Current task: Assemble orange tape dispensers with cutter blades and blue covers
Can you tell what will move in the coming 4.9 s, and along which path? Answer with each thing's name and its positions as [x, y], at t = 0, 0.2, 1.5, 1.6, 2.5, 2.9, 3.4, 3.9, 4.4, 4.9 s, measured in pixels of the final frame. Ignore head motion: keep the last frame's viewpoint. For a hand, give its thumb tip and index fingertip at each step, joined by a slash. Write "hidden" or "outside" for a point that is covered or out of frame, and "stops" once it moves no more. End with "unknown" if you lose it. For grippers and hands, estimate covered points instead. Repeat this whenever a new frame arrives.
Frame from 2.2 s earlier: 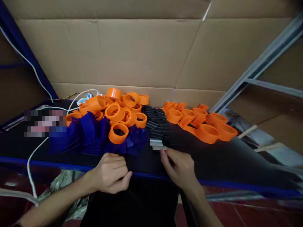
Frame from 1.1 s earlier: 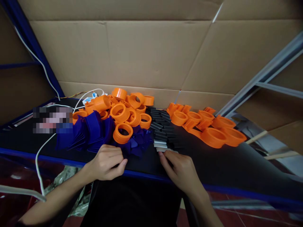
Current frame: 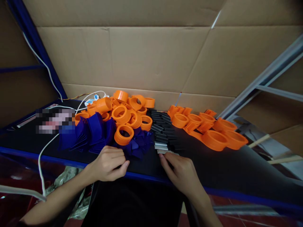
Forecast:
orange tape dispenser body: [210, 139] [210, 139] [210, 139] [210, 139] [210, 139] [210, 139] [210, 139] [206, 136] [209, 136] [137, 180]
left hand: [126, 160]/[118, 170] [126, 160]/[118, 169] [127, 160]/[119, 170] [127, 160]/[118, 170] [127, 160]/[119, 170] [127, 160]/[119, 170] [127, 160]/[119, 169] [127, 161]/[119, 170] [130, 173]/[135, 177] [135, 158]/[143, 149]
right hand: [161, 155]/[167, 166] [161, 155]/[166, 167] [161, 155]/[166, 166] [161, 154]/[166, 166] [161, 155]/[165, 166] [160, 155]/[165, 166] [160, 154]/[164, 165] [202, 135]/[211, 127] [215, 137]/[213, 133] [166, 173]/[156, 157]

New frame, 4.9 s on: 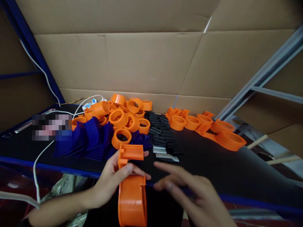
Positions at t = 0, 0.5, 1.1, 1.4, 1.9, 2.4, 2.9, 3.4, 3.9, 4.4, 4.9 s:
orange tape dispenser body: [132, 188] [127, 186] [133, 193] [137, 200] [143, 203] [143, 199] [146, 199] [144, 201] [132, 204] [133, 207] [129, 195]
serrated metal blade: hidden [161, 157] [162, 161] [153, 165] [153, 168] [149, 163] [147, 161] [146, 162] [144, 165] [145, 173] [130, 152]
black roller: hidden hidden hidden hidden [176, 150] [181, 151] [151, 167] [145, 168] [143, 172] [143, 179] [130, 158]
left hand: [131, 163]/[139, 154] [130, 157]/[137, 147] [140, 167]/[144, 154] [146, 176]/[146, 162] [149, 176]/[152, 165] [147, 172]/[148, 164] [150, 176]/[146, 164] [148, 178]/[146, 164] [142, 170]/[144, 168] [144, 178]/[144, 172] [133, 158]/[133, 153]
right hand: [162, 178]/[153, 161] [170, 157]/[167, 159] [169, 161]/[170, 164] [162, 166]/[162, 170] [174, 153]/[168, 146] [187, 154]/[184, 150] [163, 172]/[156, 164] [159, 177]/[153, 169] [166, 167]/[158, 162] [147, 137]/[142, 136] [158, 147]/[152, 141]

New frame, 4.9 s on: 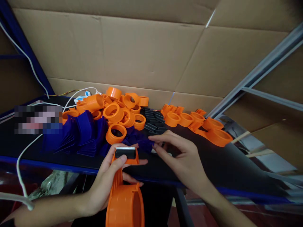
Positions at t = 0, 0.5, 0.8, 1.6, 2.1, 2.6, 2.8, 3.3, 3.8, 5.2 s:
orange tape dispenser body: [124, 192] [118, 194] [118, 194] [117, 193] [115, 194] [119, 199] [119, 199] [121, 201] [123, 202] [131, 192]
serrated metal blade: [125, 148] [127, 148] [129, 149] [130, 149] [130, 150] [130, 152] [131, 153] [129, 156] [129, 159] [122, 152]
black roller: [125, 154] [127, 154] [129, 155] [130, 154] [130, 155] [129, 158] [129, 160] [128, 162] [128, 166] [128, 156]
small blue side cap: [147, 145] [141, 155] [143, 159] [139, 159] [140, 162] [138, 167] [138, 169] [139, 172] [139, 178] [137, 158]
left hand: [129, 154]/[129, 149] [126, 153]/[130, 148] [129, 153]/[131, 149] [129, 152]/[133, 153] [129, 153]/[131, 153] [133, 163]/[130, 150] [134, 164]/[130, 151] [134, 167]/[129, 157] [133, 169]/[129, 159] [120, 172]/[129, 145]
right hand: [154, 143]/[149, 137] [144, 163]/[135, 146] [145, 168]/[138, 148] [140, 167]/[139, 155] [141, 171]/[142, 159] [141, 172]/[142, 159] [142, 174]/[142, 162] [144, 173]/[141, 166] [146, 177]/[142, 172] outside/[143, 198]

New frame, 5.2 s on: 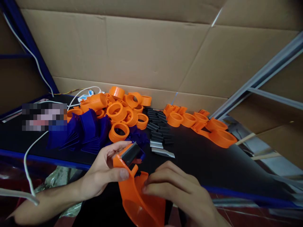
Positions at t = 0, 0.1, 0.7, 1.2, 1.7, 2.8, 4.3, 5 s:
orange tape dispenser body: [135, 189] [135, 190] [127, 181] [116, 190] [114, 183] [128, 171] [121, 185] [143, 182]
serrated metal blade: [126, 150] [126, 151] [119, 155] [112, 158] [110, 152] hidden [105, 176] [114, 158]
small blue side cap: [141, 156] [140, 157] [119, 162] [94, 169] [94, 170] [106, 150] [108, 208] [124, 171]
curved blue cover: hidden [88, 121] [88, 121] [88, 121] [90, 115] [131, 150] [140, 192] [149, 167]
left hand: [125, 169]/[132, 144] [126, 170]/[131, 143] [102, 153]/[125, 139] [92, 197]/[135, 163] [81, 176]/[130, 157] [106, 135]/[126, 135] outside/[124, 156] [133, 187]/[132, 141]
right hand: outside/[147, 195] [139, 219]/[143, 196] [139, 172]/[138, 178] [94, 121]/[103, 123] [94, 106]/[102, 112] [156, 172]/[144, 161] [145, 176]/[149, 172] [167, 183]/[154, 166]

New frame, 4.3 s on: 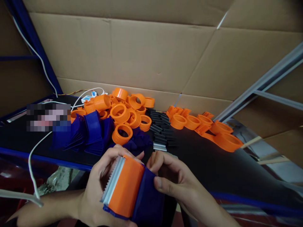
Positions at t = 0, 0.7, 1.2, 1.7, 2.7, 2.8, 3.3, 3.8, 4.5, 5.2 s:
orange tape dispenser body: [128, 189] [151, 187] [207, 149] [213, 149] [216, 149] stops
orange tape dispenser body: [223, 141] [223, 141] [223, 141] [223, 141] [180, 171] [160, 187] [146, 191] [142, 191] [144, 194] [144, 193]
serrated metal blade: [112, 180] [119, 160] hidden hidden hidden hidden hidden hidden hidden hidden
small blue side cap: [116, 214] [130, 175] [193, 130] [197, 131] stops
curved blue cover: [149, 199] [156, 171] [207, 138] stops
serrated metal blade: hidden [168, 155] [168, 155] [168, 155] [168, 155] [168, 155] [168, 155] [163, 153] [155, 157] [153, 156]
left hand: outside/[130, 160] [140, 191]/[137, 144] [136, 166]/[149, 157] [142, 171]/[150, 181] [148, 196]/[148, 146] [144, 185]/[150, 152] [138, 166]/[149, 161] [139, 167]/[147, 158] [147, 169]/[153, 164] [145, 165]/[151, 163]
right hand: [152, 181]/[156, 176] [173, 188]/[160, 170] [212, 140]/[210, 137] [219, 128]/[220, 132] [198, 184]/[196, 187] [170, 205]/[165, 200] [165, 145]/[163, 148] [164, 142]/[164, 145] [159, 156]/[160, 159] [178, 145]/[174, 142]

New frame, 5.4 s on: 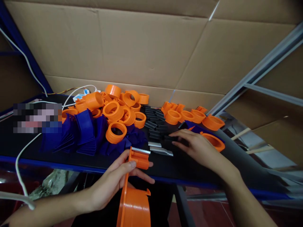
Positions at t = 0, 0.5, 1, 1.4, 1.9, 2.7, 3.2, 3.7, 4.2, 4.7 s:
orange tape dispenser body: [134, 191] [139, 191] [140, 193] [122, 192] [122, 194] [119, 186] [122, 188] [122, 193] [122, 188] [126, 189]
serrated metal blade: [141, 151] [139, 150] [139, 152] [132, 150] [132, 151] [118, 141] [126, 144] [133, 150] [126, 145] [125, 148]
black roller: [171, 139] [144, 156] [140, 158] [133, 155] [132, 157] [122, 146] [127, 149] [134, 155] [127, 151] [127, 153]
small blue side cap: hidden hidden hidden hidden [138, 134] [147, 141] [144, 154] [150, 164] [150, 156] [140, 155]
left hand: [136, 160]/[144, 157] [138, 163]/[145, 154] [139, 168]/[145, 155] [132, 155]/[142, 168] [132, 158]/[142, 171] [121, 146]/[138, 146] [129, 150]/[139, 152] [135, 155]/[145, 161] [131, 152]/[136, 147] [134, 154]/[131, 146]
right hand: [174, 141]/[169, 136] [152, 160]/[152, 154] [148, 161]/[148, 161] [153, 144]/[148, 137] [137, 133]/[135, 132] [158, 143]/[154, 140] [151, 161]/[140, 148] [154, 170]/[147, 157] [151, 163]/[145, 155] [137, 157]/[140, 159]

